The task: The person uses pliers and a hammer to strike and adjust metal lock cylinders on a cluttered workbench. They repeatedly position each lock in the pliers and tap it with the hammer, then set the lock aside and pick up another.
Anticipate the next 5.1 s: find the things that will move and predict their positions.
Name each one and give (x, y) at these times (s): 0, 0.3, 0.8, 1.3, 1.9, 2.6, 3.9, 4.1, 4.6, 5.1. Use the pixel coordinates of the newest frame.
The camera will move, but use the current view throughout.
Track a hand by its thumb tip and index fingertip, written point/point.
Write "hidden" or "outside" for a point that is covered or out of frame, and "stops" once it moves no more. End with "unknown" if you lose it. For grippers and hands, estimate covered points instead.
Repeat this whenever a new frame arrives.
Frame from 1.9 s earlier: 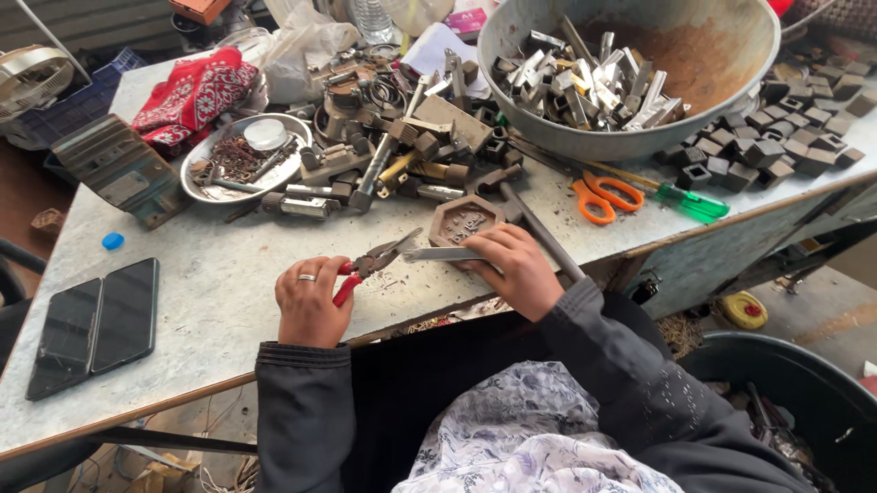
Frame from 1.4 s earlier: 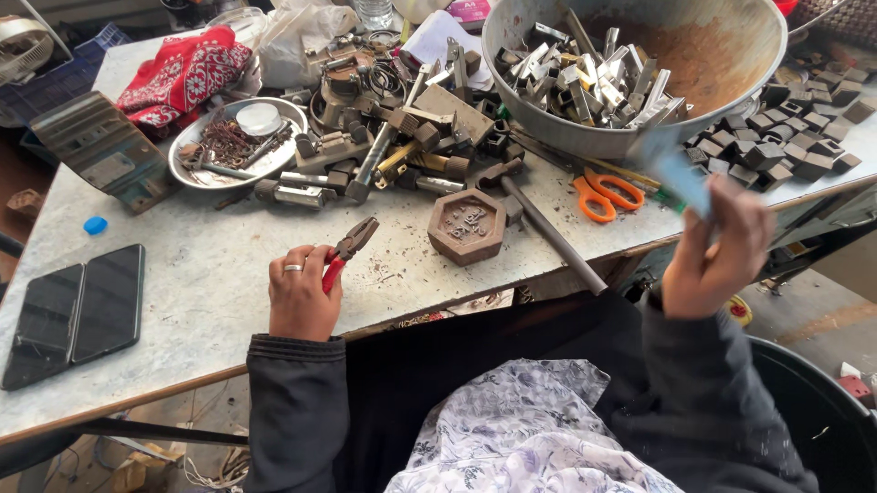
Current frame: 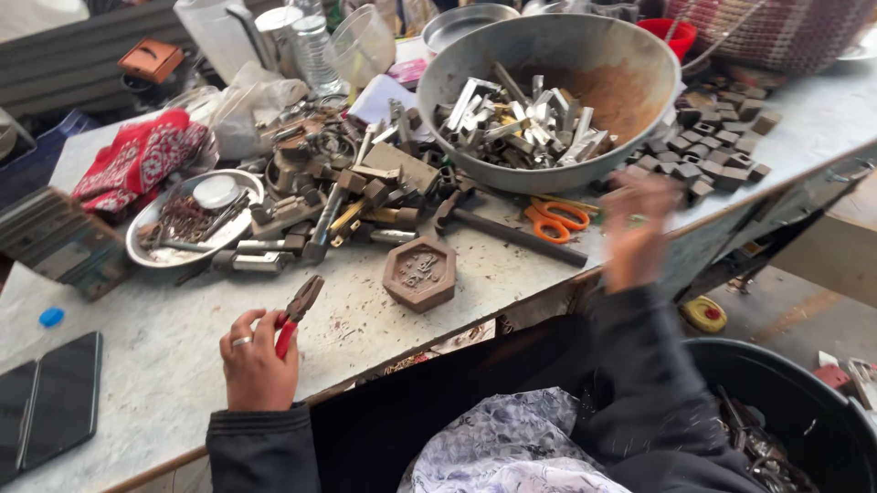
red-handled pliers: (296, 311) (294, 315) (278, 313) (280, 312) (276, 314) (292, 317) (294, 317) (302, 322) (309, 326) (309, 328)
brass lock piece with dark end cap: hidden hidden hidden hidden (360, 224) (370, 295) (396, 281) (393, 288) (382, 311) (372, 318)
left hand: (293, 337)/(275, 318) (288, 336)/(275, 315) (280, 342)/(260, 318) (282, 335)/(261, 314) (274, 332)/(257, 308) (281, 343)/(271, 303) (292, 342)/(267, 308) (296, 348)/(274, 309) (300, 352)/(283, 311) (298, 348)/(283, 319)
right hand: (617, 204)/(620, 183) (691, 150)/(730, 119) (505, 206)/(506, 179) (379, 212)/(362, 193) (379, 214)/(370, 202) (396, 290)/(386, 277) (416, 282)/(410, 267) (415, 288)/(404, 276) (396, 313)/(391, 310) (391, 325)/(371, 327)

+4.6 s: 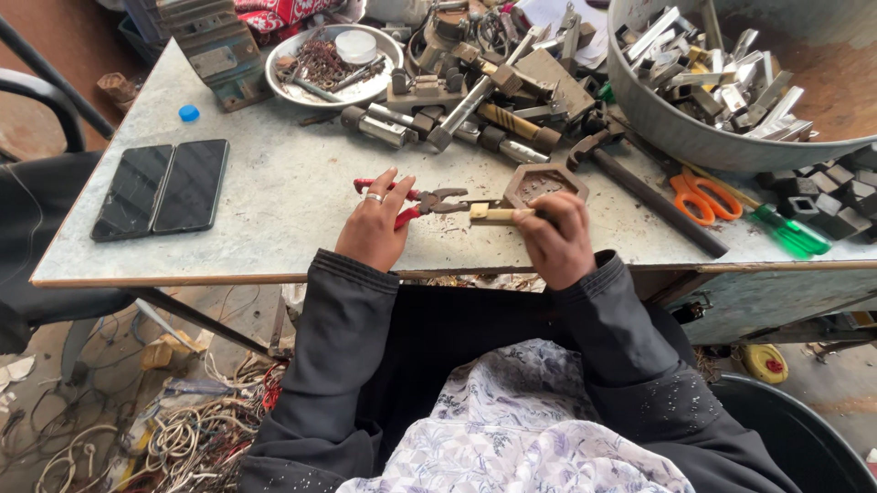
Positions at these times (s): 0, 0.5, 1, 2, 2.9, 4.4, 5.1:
brass lock piece with dark end cap: (507, 214) (491, 217) (488, 215) (494, 205) (509, 194) (505, 191) (506, 187)
claw hammer with dark handle: (644, 193) (644, 193) (644, 193) (616, 186) (630, 222) (855, 249) (583, 238)
left hand: (407, 223)/(409, 178) (408, 219)/(405, 186) (406, 219)/(396, 208) (408, 217)/(389, 214) (416, 204)/(403, 204) stops
right hand: (518, 221)/(519, 216) (510, 231)/(496, 224) (501, 227)/(499, 205) (649, 239)/(649, 207) (644, 277)/(661, 242) (651, 323)/(649, 291) (612, 314)/(609, 271)

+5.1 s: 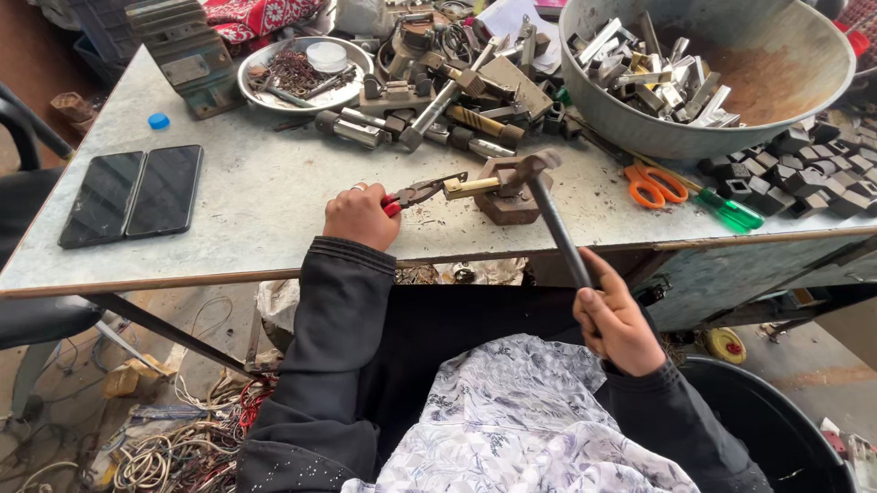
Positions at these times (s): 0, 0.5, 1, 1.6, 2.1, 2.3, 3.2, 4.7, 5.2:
claw hammer with dark handle: (555, 226) (545, 245) (546, 254) (545, 248) (541, 246) (540, 252) (538, 250) (533, 220) (535, 218)
right hand: (586, 295)/(580, 256) (559, 318)/(545, 292) (555, 311)/(538, 285) (555, 310)/(550, 271) (554, 310)/(548, 274) (547, 312)/(541, 276) (548, 306)/(557, 262) (554, 292)/(555, 244) (547, 286)/(547, 242)

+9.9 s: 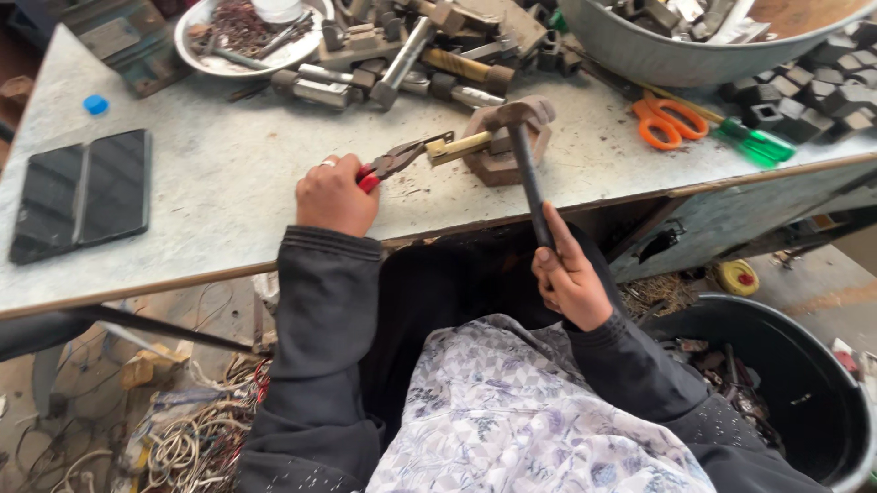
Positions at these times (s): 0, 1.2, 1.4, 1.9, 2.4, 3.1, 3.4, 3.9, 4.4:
claw hammer with dark handle: (529, 182) (528, 179) (527, 176) (531, 173) (531, 176) (592, 143) (795, 211) (547, 185) (522, 193)
right hand: (540, 258)/(545, 209) (540, 256)/(544, 207) (543, 254)/(546, 207) (545, 252)/(548, 203) (546, 251)/(549, 203) (602, 238)/(605, 191) (627, 255)/(623, 247) (554, 255)/(555, 205) (543, 255)/(542, 203)

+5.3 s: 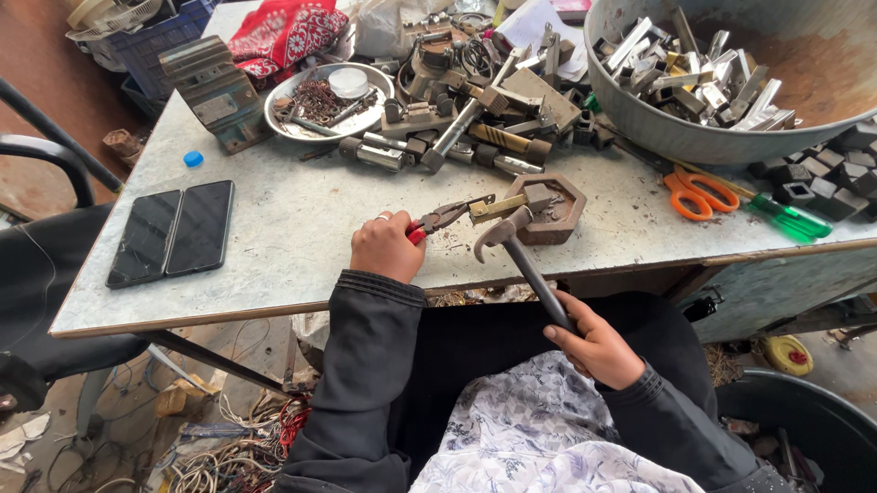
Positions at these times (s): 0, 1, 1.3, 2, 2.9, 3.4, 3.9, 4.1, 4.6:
red-handled pliers: (438, 219) (443, 221) (453, 217) (454, 217) (454, 220) (456, 219) (450, 218) (446, 222) (442, 216)
brass lock piece with dark end cap: (506, 205) (513, 204) (501, 204) (523, 201) (508, 201) (527, 201) (517, 198) (505, 207) (502, 202)
claw hammer with dark handle: (532, 277) (451, 332) (546, 243) (452, 328) (548, 262) (850, 326) (795, 176) (755, 200) (579, 249)
left hand: (418, 232)/(405, 232) (426, 232)/(412, 230) (428, 230)/(416, 231) (436, 230)/(424, 229) (438, 229)/(422, 228) (440, 233)/(425, 229) (425, 228)/(417, 231) (425, 232)/(417, 235) (426, 234)/(411, 235)
right hand: (550, 332)/(547, 296) (536, 385)/(495, 346) (566, 318)/(548, 264) (543, 387)/(500, 353) (565, 308)/(563, 257) (744, 318)/(759, 264) (752, 307)/(799, 227) (655, 299)/(666, 253) (597, 317)/(601, 264)

